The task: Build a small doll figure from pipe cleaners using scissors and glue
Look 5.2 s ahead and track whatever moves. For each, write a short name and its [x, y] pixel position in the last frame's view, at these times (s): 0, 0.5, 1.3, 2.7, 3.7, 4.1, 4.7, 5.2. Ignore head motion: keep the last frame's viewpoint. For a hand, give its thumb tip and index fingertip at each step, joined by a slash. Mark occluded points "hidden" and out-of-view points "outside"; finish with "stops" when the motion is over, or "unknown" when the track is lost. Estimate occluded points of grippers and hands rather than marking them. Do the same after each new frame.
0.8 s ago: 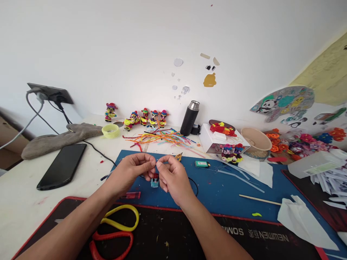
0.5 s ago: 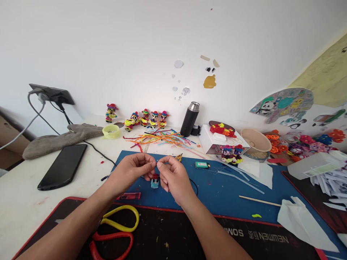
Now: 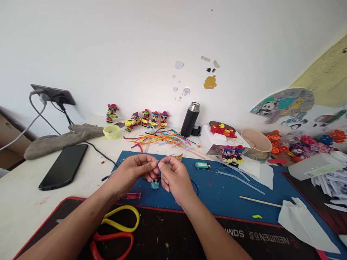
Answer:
left hand: [160, 163]/[158, 167] [161, 163]/[157, 167] [161, 162]/[157, 167] [161, 164]/[158, 166] [161, 165]/[156, 167] [160, 162]/[157, 167] [160, 164]/[155, 165] [158, 163]/[152, 163]
right hand: [158, 161]/[161, 166] [158, 161]/[161, 166] [158, 161]/[160, 165] [159, 160]/[160, 165] [157, 161]/[160, 166] [159, 161]/[160, 166] [159, 159]/[162, 164] [201, 197]/[202, 198]

